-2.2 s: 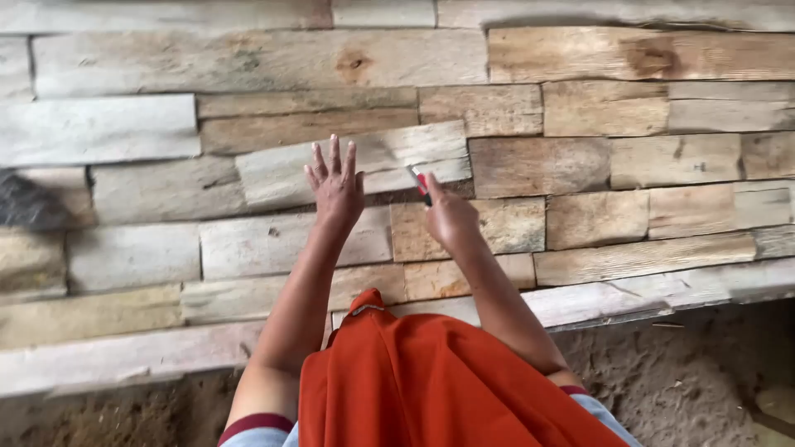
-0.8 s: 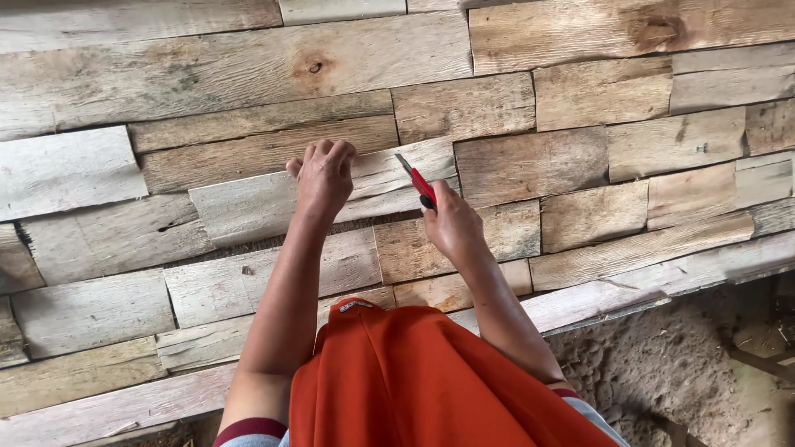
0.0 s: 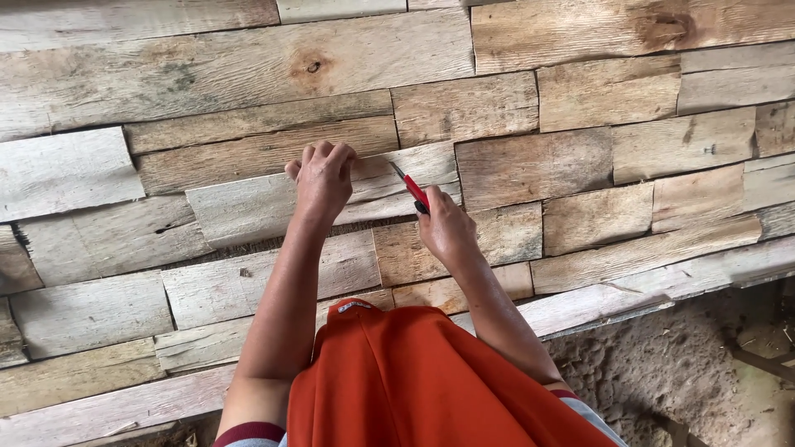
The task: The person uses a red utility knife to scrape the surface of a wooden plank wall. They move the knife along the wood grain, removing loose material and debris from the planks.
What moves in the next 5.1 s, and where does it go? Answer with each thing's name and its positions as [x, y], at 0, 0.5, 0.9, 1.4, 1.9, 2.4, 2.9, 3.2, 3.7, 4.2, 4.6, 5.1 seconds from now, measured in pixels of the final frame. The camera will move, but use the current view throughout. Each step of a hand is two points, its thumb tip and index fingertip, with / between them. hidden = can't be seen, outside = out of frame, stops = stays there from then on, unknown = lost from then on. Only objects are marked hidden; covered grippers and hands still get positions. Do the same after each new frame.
red utility knife: [414, 189] [412, 190] [410, 206] [403, 245] [409, 239] [406, 242] [407, 243] [408, 244] [425, 227] [401, 193] [369, 184] [369, 184]
left hand: [352, 165]/[351, 164] [365, 176]/[365, 158] [368, 175]/[364, 158] [367, 175]/[364, 159] [367, 177]/[366, 158] [363, 178]/[366, 163] [364, 179]/[367, 164] [364, 179]/[368, 164] [365, 179]/[370, 165] [356, 213]/[338, 181] [354, 218]/[333, 184] [359, 220]/[329, 177]
right hand: [423, 218]/[425, 202] [422, 221]/[425, 208] [414, 229]/[420, 210] [416, 266]/[414, 240] [424, 261]/[422, 234] [422, 265]/[420, 235] [420, 266]/[419, 238] [421, 266]/[419, 237] [432, 246]/[431, 227] [399, 218]/[407, 192] [367, 212]/[371, 165] [368, 210]/[371, 162]

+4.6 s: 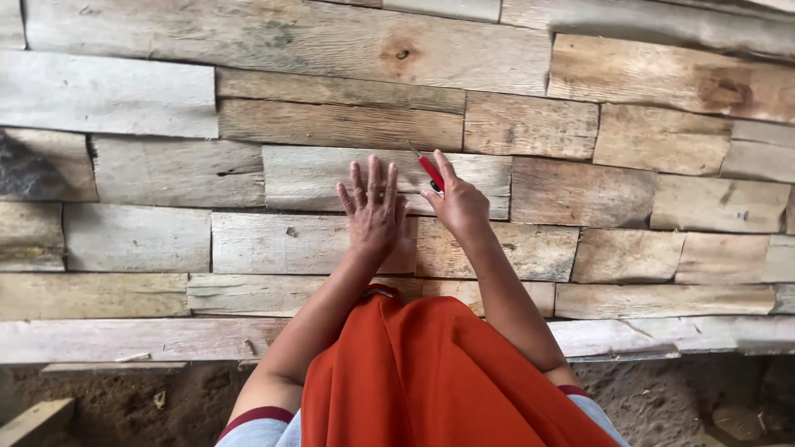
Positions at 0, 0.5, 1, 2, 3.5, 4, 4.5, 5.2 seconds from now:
red utility knife: [430, 170] [429, 171] [430, 171] [441, 173] [431, 271] [427, 273] [427, 273] [459, 263]
left hand: [404, 200]/[394, 164] [408, 204]/[392, 156] [407, 205]/[392, 156] [408, 205]/[392, 157] [399, 258]/[400, 228] [399, 261]/[405, 234] [395, 261]/[405, 233] [414, 256]/[419, 233]
right hand: [422, 196]/[436, 153] [422, 195]/[435, 150] [423, 195]/[435, 151] [430, 191]/[439, 161] [430, 291]/[440, 284] [427, 293]/[439, 283] [426, 292]/[438, 282] [454, 280]/[465, 273]

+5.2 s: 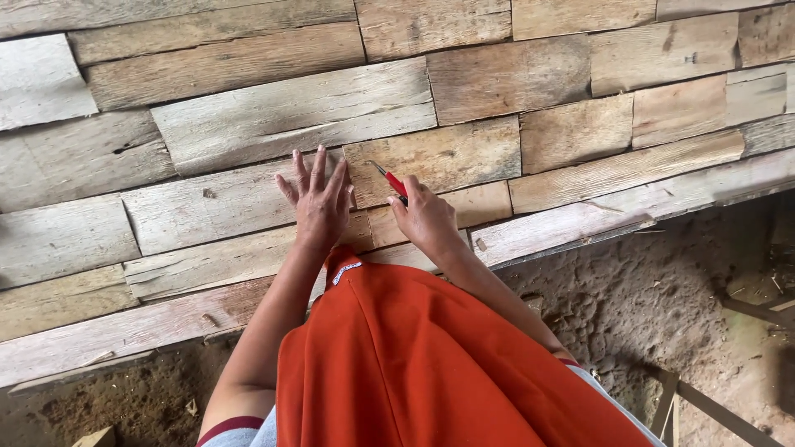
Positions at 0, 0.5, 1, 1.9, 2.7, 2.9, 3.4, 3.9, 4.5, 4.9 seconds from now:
red utility knife: [394, 183] [402, 184] [430, 177] [445, 172] [503, 167] [503, 167] [503, 167] [513, 170] [513, 206] [512, 214]
left hand: [349, 189]/[345, 163] [350, 191]/[346, 158] [351, 193]/[345, 160] [353, 192]/[345, 158] [357, 188]/[348, 157] [358, 188]/[348, 158] [358, 188]/[351, 160] [358, 187]/[345, 155] [409, 233]/[414, 193] [411, 239]/[420, 202]
right hand: [392, 201]/[405, 192] [401, 203]/[415, 194] [427, 196]/[441, 190] [440, 191]/[454, 185] [496, 184]/[512, 179] [495, 184]/[511, 179] [495, 183]/[511, 180] [502, 185]/[516, 184] [510, 222]/[516, 217] [515, 232]/[515, 223]

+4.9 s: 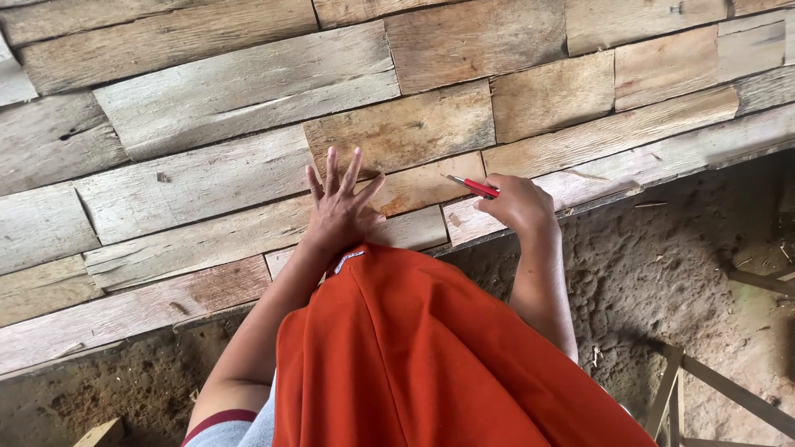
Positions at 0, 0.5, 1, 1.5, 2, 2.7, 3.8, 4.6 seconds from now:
red utility knife: [477, 187] [462, 191] [444, 203] [466, 223] [448, 205] [472, 237] [461, 239] [466, 242]
left hand: [377, 219]/[383, 180] [383, 220]/[388, 190] [426, 240]/[430, 228] [423, 237]/[435, 224] [423, 240]/[437, 224] [417, 222]/[434, 208] [419, 242]/[443, 224] [417, 239]/[444, 222]
right hand: [480, 206]/[482, 197] [463, 221]/[468, 199] [447, 223]/[452, 212] [468, 247]/[472, 241] [442, 228]/[454, 212] [475, 250]/[478, 242] [463, 252]/[464, 240] [469, 253]/[467, 244]

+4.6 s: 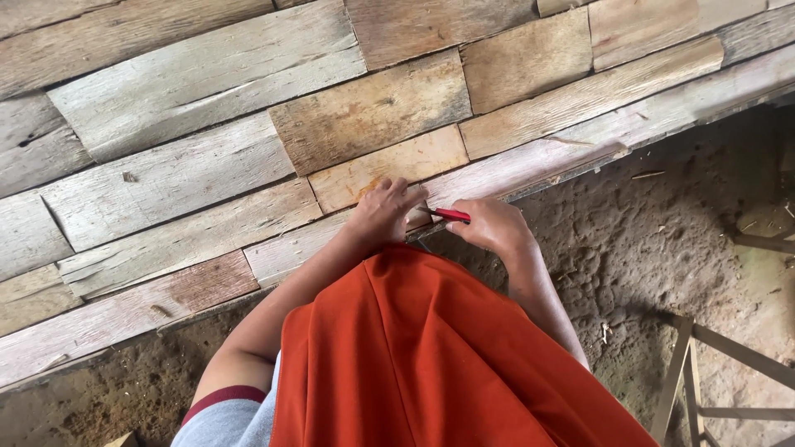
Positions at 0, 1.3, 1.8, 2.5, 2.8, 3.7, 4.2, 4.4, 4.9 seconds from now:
red utility knife: [450, 215] [433, 183] [436, 180] [438, 180] [436, 183] [337, 169] [274, 173] [273, 176] [268, 179]
left hand: [401, 218]/[427, 197] [399, 220]/[410, 191] [395, 212]/[409, 190] [395, 217]/[418, 194] [395, 219]/[414, 201] [253, 216]/[233, 190] [219, 205]/[179, 161] [220, 206]/[186, 155] [212, 211]/[175, 152]
right hand: [453, 226]/[452, 217] [419, 203]/[441, 185] [425, 201]/[444, 184] [426, 193]/[443, 184] [424, 197]/[441, 185] [335, 191]/[343, 168] [276, 193]/[286, 174] [273, 197]/[285, 180] [265, 200]/[279, 184]

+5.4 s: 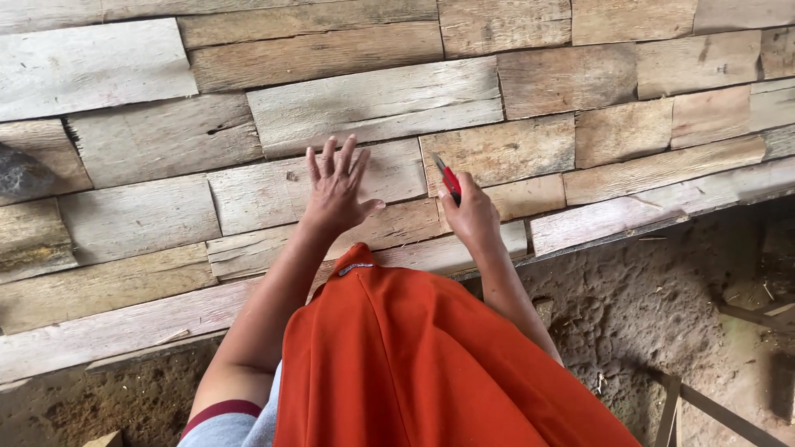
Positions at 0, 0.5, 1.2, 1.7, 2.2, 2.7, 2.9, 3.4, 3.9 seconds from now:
red utility knife: [450, 180] [452, 164] [453, 164] [455, 171] [455, 160] [439, 71] [440, 70] [440, 76] [438, 26]
left hand: [381, 207]/[368, 152] [385, 205]/[380, 155] [384, 206]/[378, 155] [422, 201]/[426, 158] [418, 192]/[414, 143] [370, 121]/[354, 69] stops
right hand: [442, 197]/[452, 184] [444, 184]/[457, 167] [444, 182]/[456, 167] [449, 183]/[458, 174] [446, 175]/[459, 162] [427, 90]/[439, 55] [427, 93]/[438, 63] [426, 94]/[438, 62] [435, 40]/[442, 28]

